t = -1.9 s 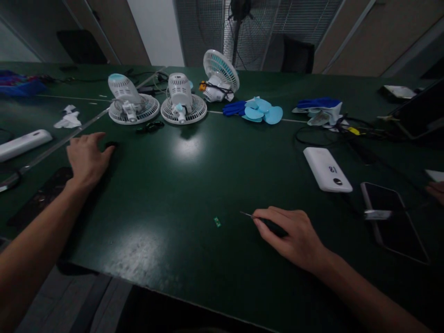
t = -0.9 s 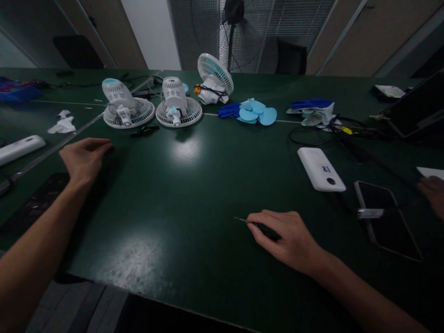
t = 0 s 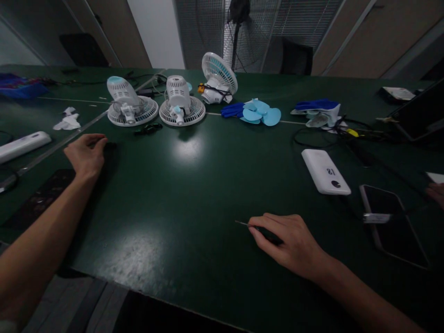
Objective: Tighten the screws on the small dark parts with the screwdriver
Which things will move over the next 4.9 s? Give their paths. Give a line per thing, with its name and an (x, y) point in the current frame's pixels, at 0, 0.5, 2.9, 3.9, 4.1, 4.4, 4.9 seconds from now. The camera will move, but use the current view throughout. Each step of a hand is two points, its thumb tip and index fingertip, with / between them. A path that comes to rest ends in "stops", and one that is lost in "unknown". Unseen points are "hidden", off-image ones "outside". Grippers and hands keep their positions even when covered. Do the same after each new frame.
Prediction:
small black plastic housing: (110, 146) (109, 146) (112, 144) (114, 144) (123, 145) (230, 231) (229, 231)
left hand: (108, 141)/(104, 137) (111, 143)/(106, 139) (113, 146)/(110, 143) (112, 147)/(108, 141) (128, 149)/(124, 143) (223, 240)/(235, 236) (230, 238)/(236, 238)
right hand: (254, 232)/(247, 228) (255, 232)/(248, 228) (254, 233)/(248, 229) (256, 234)/(248, 229) (255, 231)/(247, 226) (256, 234)/(252, 230) (257, 240)/(254, 239)

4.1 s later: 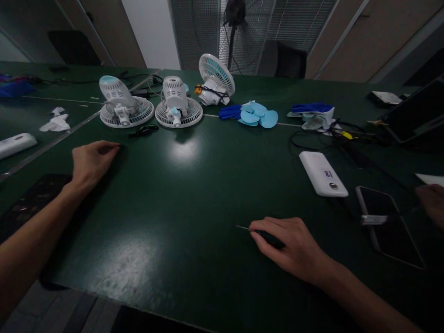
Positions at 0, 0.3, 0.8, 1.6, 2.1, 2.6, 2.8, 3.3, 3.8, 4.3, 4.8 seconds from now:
black-handled screwdriver: (262, 235) (265, 237) (265, 243) (261, 242) (269, 231) (270, 228) (268, 229) (267, 232) stops
small green circuit board: hidden hidden (237, 239) (232, 238) (221, 239) (211, 239) (211, 239) (187, 200) (171, 173) (173, 178) hidden
small black plastic housing: (118, 148) (233, 238) (231, 238) (226, 236) (229, 225) (116, 144) stops
left hand: (123, 151)/(119, 146) (225, 247)/(238, 243) (232, 246)/(239, 245) (228, 245)/(233, 236) (224, 231)/(231, 220) (121, 143)/(121, 153) (121, 137)/(108, 136) (209, 250)/(219, 248) (173, 177)/(172, 171) (170, 184)/(172, 179) (154, 169)/(152, 163)
right hand: (257, 236)/(249, 231) (259, 240)/(254, 236) (260, 246)/(256, 245) (258, 245)/(252, 244) (262, 231)/(258, 227) (262, 231)/(258, 228) (261, 233)/(257, 229) (260, 234)/(256, 231) (258, 236)/(254, 232) stops

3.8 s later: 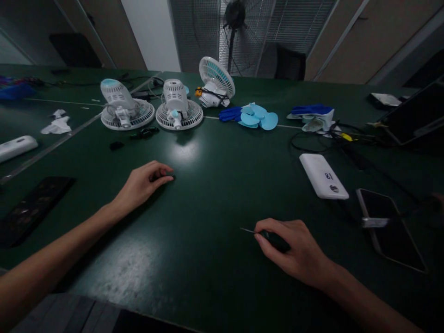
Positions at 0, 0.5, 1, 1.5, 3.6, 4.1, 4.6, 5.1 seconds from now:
small black plastic housing: (117, 145) (117, 145) (117, 145) (117, 145) hidden (118, 145) (112, 144) (192, 182)
left hand: (173, 180)/(173, 174) (170, 187)/(172, 181) (154, 172)/(153, 166) (116, 151)/(113, 147) unknown

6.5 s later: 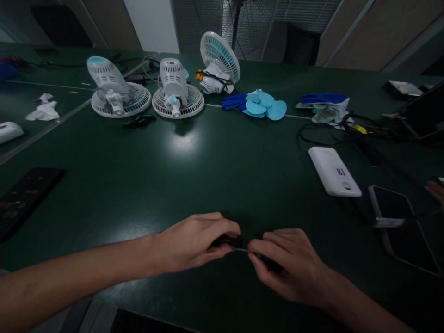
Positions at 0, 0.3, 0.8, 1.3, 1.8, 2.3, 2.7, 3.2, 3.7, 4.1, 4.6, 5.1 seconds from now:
black-handled screwdriver: (260, 256) (264, 247) (269, 239) (270, 238) (270, 239) (269, 240) stops
small black plastic housing: (234, 242) (231, 239) (181, 163) (89, 133) (92, 133) stops
left hand: (229, 250)/(239, 239) (228, 248)/(239, 236) (177, 167)/(179, 151) (109, 128)/(110, 118) (194, 232)/(197, 229) (101, 123)/(92, 120) (97, 128)/(90, 125) (89, 127)/(87, 124) (98, 129)/(95, 127) (98, 130)/(96, 128) (95, 130)/(95, 126) (87, 127)/(92, 123)
right hand: (256, 253)/(249, 250) (258, 247)/(253, 245) (263, 241)/(258, 236) (265, 241)/(258, 236) (264, 242)/(258, 237) stops

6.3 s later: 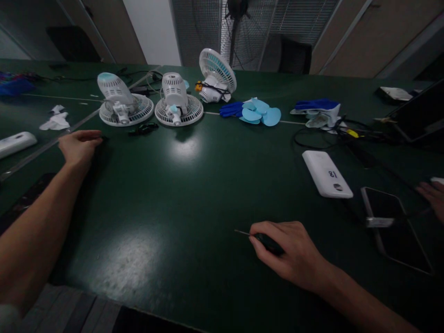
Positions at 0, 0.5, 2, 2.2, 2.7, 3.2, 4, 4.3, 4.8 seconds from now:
small black plastic housing: (101, 140) (101, 137) (222, 235) (221, 235) (222, 235) (224, 237) (221, 235) (224, 234) (229, 241)
left hand: (104, 142)/(98, 133) (106, 139)/(99, 134) (231, 242)/(235, 235) (231, 243)/(234, 236) (231, 243)/(234, 238) (230, 244)/(236, 236) (230, 241)/(234, 235) (232, 241)/(236, 236) (217, 249)/(226, 223)

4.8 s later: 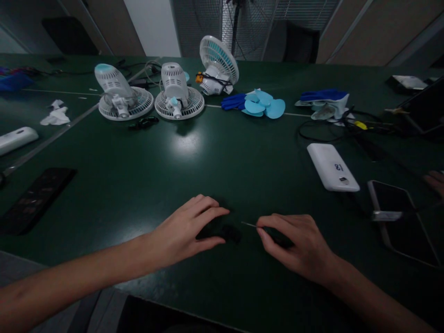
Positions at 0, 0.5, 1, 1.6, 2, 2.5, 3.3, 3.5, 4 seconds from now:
small black plastic housing: (231, 234) (231, 234) (163, 177) (116, 138) (117, 138) (112, 140) (111, 141) (117, 142) hidden
left hand: (220, 242)/(229, 216) (210, 233)/(214, 232) (187, 191)/(196, 188) (124, 138)/(120, 135) (126, 138)/(121, 135) (122, 140)/(116, 137) (121, 143)/(119, 138) (128, 142)/(127, 137) (130, 141)/(131, 138)

